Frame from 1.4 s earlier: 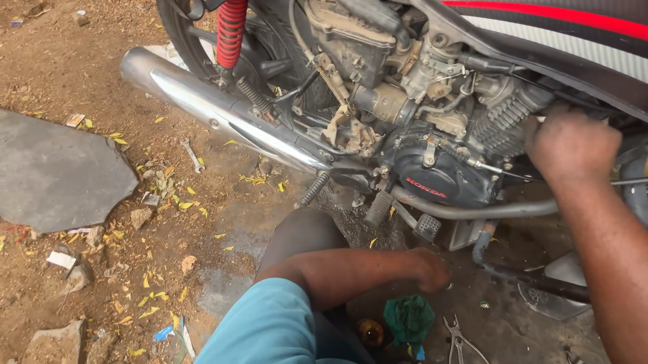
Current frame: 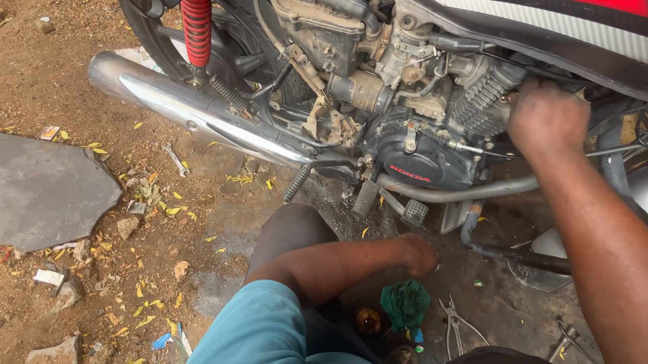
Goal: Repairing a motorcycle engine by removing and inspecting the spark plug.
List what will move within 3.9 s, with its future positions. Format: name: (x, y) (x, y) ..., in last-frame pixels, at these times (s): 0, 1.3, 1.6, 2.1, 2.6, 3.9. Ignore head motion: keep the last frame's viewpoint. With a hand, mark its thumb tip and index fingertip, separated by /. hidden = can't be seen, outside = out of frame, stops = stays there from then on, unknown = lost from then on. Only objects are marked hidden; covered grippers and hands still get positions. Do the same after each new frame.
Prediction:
spark plug: (508, 98) (507, 94) (511, 97) (512, 97) (509, 98) (483, 235)
left hand: (421, 271)/(429, 270) (420, 270)/(424, 268) (422, 272)/(421, 268) (422, 271)/(423, 268) (423, 272)/(422, 267) (441, 277)/(437, 265)
right hand: (513, 96)/(533, 98) (511, 93)/(534, 99) (516, 100)/(535, 101) (513, 96)/(535, 100) (514, 99)/(535, 95) (500, 244)/(484, 248)

